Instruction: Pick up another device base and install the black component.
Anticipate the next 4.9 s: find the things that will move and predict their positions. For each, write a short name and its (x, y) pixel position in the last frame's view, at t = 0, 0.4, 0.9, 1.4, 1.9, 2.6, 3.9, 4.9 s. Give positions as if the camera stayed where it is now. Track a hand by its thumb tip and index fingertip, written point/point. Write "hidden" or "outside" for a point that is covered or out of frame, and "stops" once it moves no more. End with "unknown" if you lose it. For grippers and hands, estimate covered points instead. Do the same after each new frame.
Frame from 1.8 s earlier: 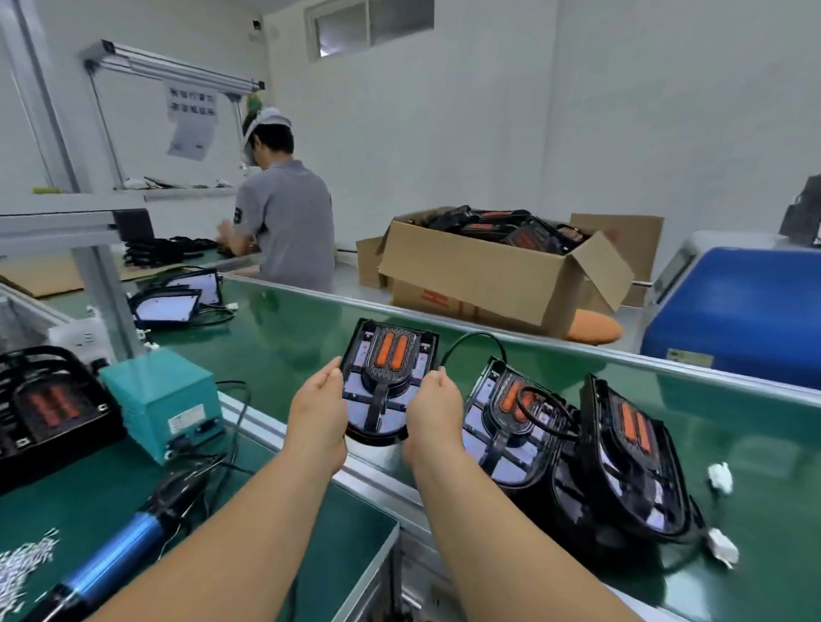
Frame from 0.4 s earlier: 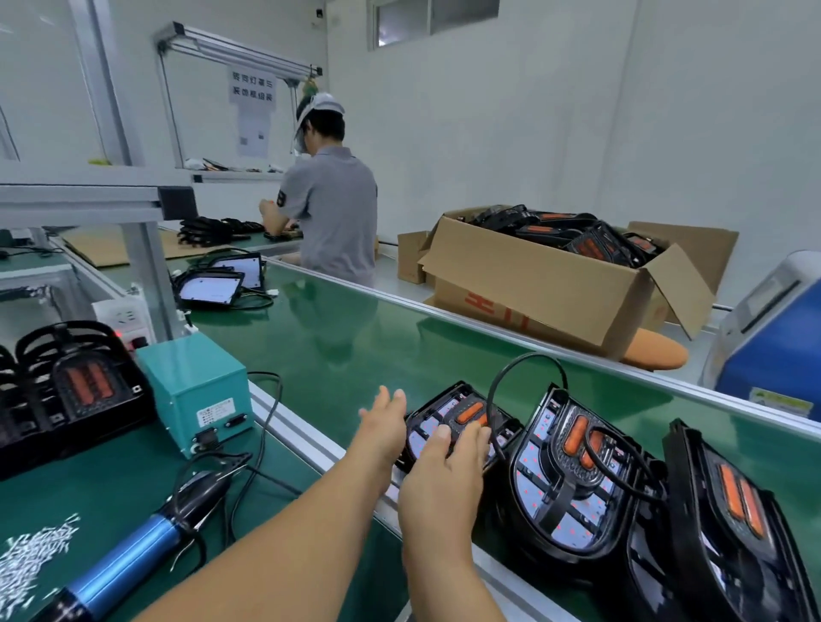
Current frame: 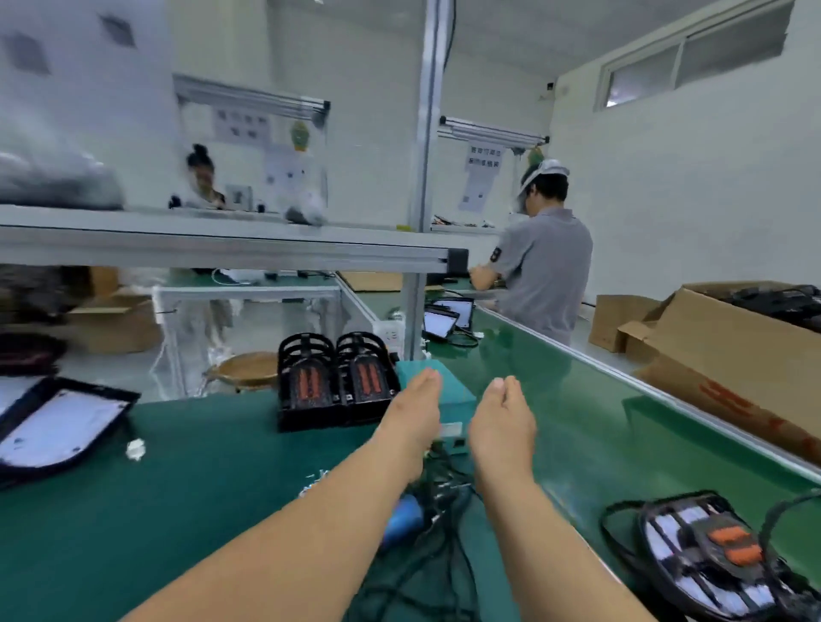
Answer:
black device base with white LED board and cable: (13, 398) (13, 398) outside (22, 418) (56, 396) (201, 493) (188, 527) (228, 556)
right hand: (498, 383)/(489, 382) (193, 401)/(181, 416) (72, 405)/(90, 408) outside (20, 407)/(18, 372) (207, 472)/(157, 464) (202, 511)/(163, 493) (280, 382)/(321, 374)

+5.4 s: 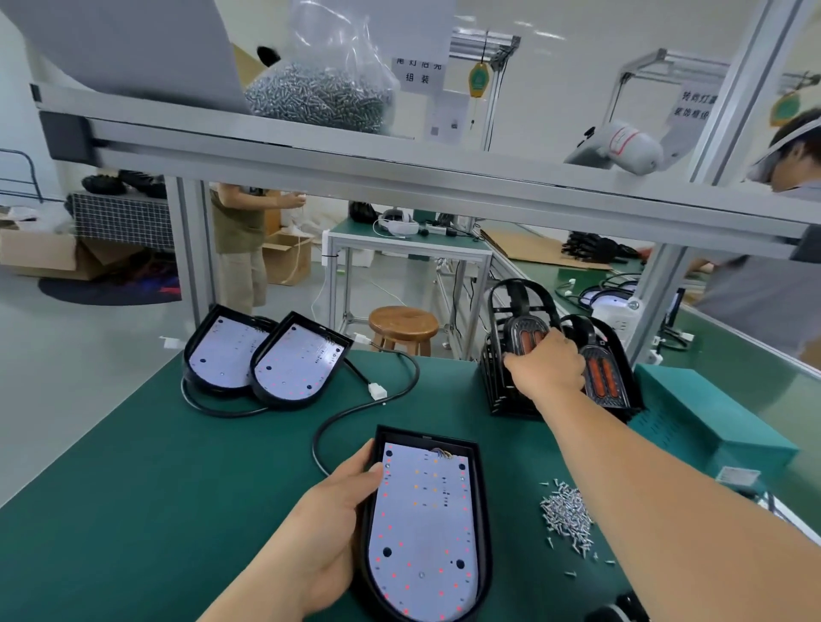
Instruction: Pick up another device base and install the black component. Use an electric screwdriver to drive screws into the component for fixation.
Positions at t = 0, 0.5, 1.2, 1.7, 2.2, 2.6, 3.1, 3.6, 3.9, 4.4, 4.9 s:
black device base with white LED board and cable: (425, 526) (422, 539) (427, 535) (414, 498) (410, 509) (387, 456) (379, 491) (386, 512) (389, 533) (414, 546) (422, 540)
black frame insert with two orange strips: (523, 333) (425, 447) (426, 514) (414, 476) (412, 487) (381, 441) (371, 480) (374, 509) (379, 529) (404, 541) (418, 537)
blue and black electric screwdriver: (622, 612) (622, 612) (622, 612) (622, 612) (622, 612) (622, 612) (622, 612) (622, 612) (622, 612) (622, 612) outside
left hand: (394, 466)/(412, 435) (391, 459)/(417, 448) (375, 459)/(403, 443) (375, 451)/(380, 411) (366, 457)/(388, 477) (345, 455)/(367, 455) (324, 422)/(346, 440) (340, 450)/(352, 456) (357, 469)/(363, 483) (386, 444)/(345, 403) outside/(610, 583)
right hand: (504, 355)/(549, 338) (478, 437)/(419, 402) (468, 469)/(380, 478) (481, 433)/(456, 457) (481, 453)/(449, 501) (469, 460)/(433, 488) (471, 456)/(461, 506) (429, 477)/(458, 466) (437, 479)/(472, 510) (645, 465)/(665, 510) (697, 516)/(713, 572)

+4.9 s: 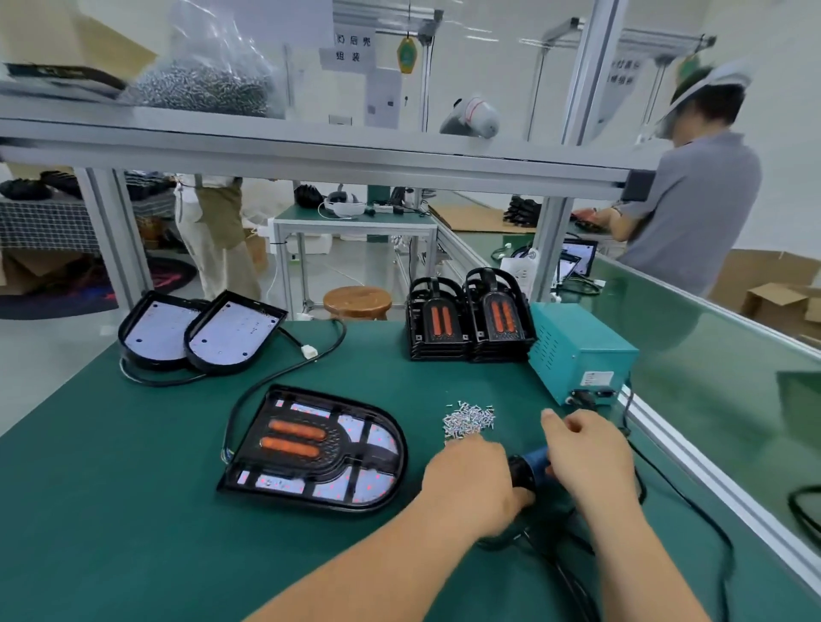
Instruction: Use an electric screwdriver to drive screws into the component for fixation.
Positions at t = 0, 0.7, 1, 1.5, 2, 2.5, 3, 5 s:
black device base with white LED board and cable: (318, 450) (318, 450) (318, 450) (318, 450) (318, 450) (318, 450) (318, 450) (347, 423)
black frame insert with two orange strips: (308, 444) (308, 444) (308, 444) (308, 444) (308, 444) (308, 444) (308, 444) (352, 401)
blue and black electric screwdriver: (541, 466) (580, 390) (569, 407) (575, 409) (582, 410) (610, 405) (607, 406) hidden
left hand: (530, 489)/(489, 465) (542, 413)/(531, 389) (526, 425)/(548, 385) (450, 386)/(442, 384) (459, 378)/(463, 388) (468, 375)/(464, 390) (465, 375)/(461, 394) (311, 363)/(319, 353)
right hand: (549, 405)/(558, 442) (561, 346)/(546, 375) (573, 365)/(559, 376) (580, 374)/(575, 388) (590, 375)/(584, 389) (626, 371)/(616, 387) (624, 371)/(614, 386) unknown

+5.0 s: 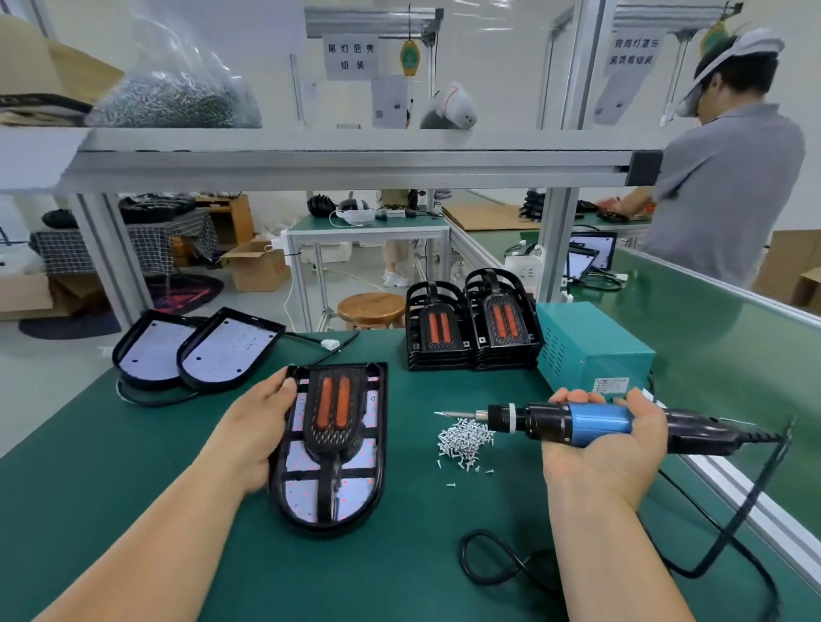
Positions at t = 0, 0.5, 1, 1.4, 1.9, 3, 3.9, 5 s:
black device base with white LED board and cable: (331, 444) (341, 471) (318, 452) (325, 453) (326, 451) (325, 459) stops
black frame insert with two orange strips: (333, 421) (348, 448) (338, 432) (347, 432) (352, 432) (354, 441) stops
blue and black electric screwdriver: hidden hidden (501, 349) (471, 355) (455, 360) (436, 379) (437, 370) (441, 372)
small silver screw: hidden hidden (374, 399) (371, 397) (371, 400) (361, 417) stops
left hand: (292, 381)/(304, 370) (352, 471)/(358, 454) (343, 459)/(337, 414) (341, 460)/(339, 417) (343, 457)/(343, 420) (343, 458)/(345, 441) stops

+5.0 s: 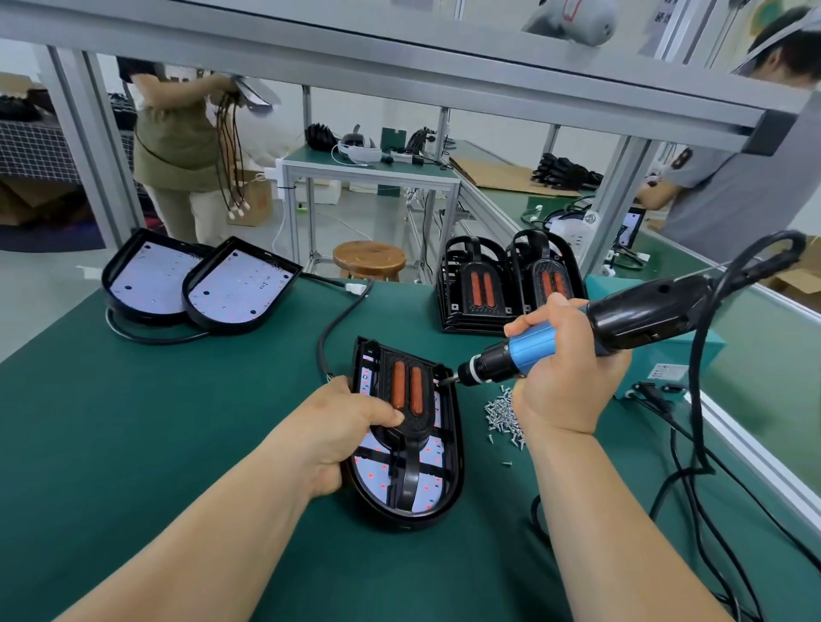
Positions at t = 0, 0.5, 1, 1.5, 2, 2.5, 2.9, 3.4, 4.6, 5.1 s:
black device base with white LED board and cable: (405, 432) (405, 430) (397, 437) (407, 449) stops
black frame insert with two orange strips: (407, 408) (406, 408) (405, 414) (425, 459) stops
blue and black electric screwdriver: (539, 345) (609, 348) (636, 403) (652, 408) (651, 406) (652, 406) (646, 404) (642, 400) (651, 392) (661, 395)
left hand: (391, 426)/(386, 403) (391, 429)/(388, 407) (390, 388)/(333, 351) (479, 416)/(488, 431) (467, 420)/(490, 424) (478, 383)/(479, 387) (469, 356)/(489, 369) (479, 354)/(486, 379) (480, 354)/(479, 393) (479, 351)/(483, 391)
right hand: (548, 300)/(558, 315) (628, 302)/(642, 313) (665, 365)/(646, 382) (680, 372)/(657, 387) (678, 371)/(658, 386) (680, 371)/(657, 385) (674, 367)/(652, 382) (672, 363)/(651, 381) (679, 352)/(662, 368) (691, 356)/(673, 374)

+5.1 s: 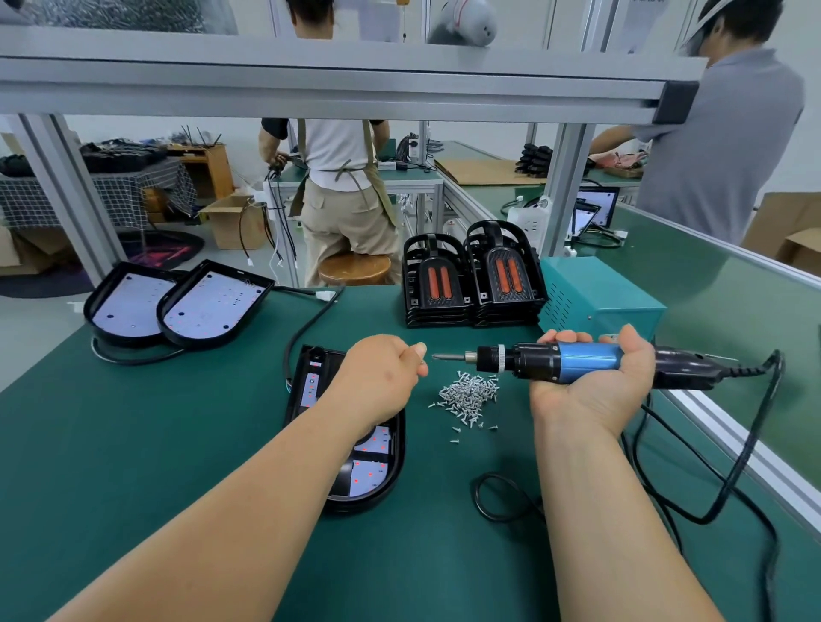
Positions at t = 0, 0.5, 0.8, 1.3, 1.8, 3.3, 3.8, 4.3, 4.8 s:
black frame insert with two orange strips: (355, 442) (355, 442) (355, 442) (355, 442) (343, 402) (345, 400) (341, 398) stops
blue and black electric screwdriver: (589, 362) (584, 361) (582, 360) (578, 361) (574, 357) (388, 284) (362, 298) (335, 285) (332, 286)
small silver screw: (425, 358) (427, 360) (427, 362) (423, 364) (417, 367) (304, 357) (289, 358) (277, 360) (278, 359)
left hand: (418, 339)/(422, 375) (423, 337)/(423, 374) (422, 338)/(422, 376) (402, 321)/(405, 337) (345, 411)/(354, 417) (355, 413)/(353, 402) stops
right hand: (612, 322)/(598, 341) (604, 320)/(592, 337) (604, 317)/(590, 335) (602, 318)/(588, 337) (597, 315)/(585, 332) (381, 234)/(404, 239) (350, 251)/(380, 257) (330, 232)/(348, 229) (326, 238)/(343, 237)

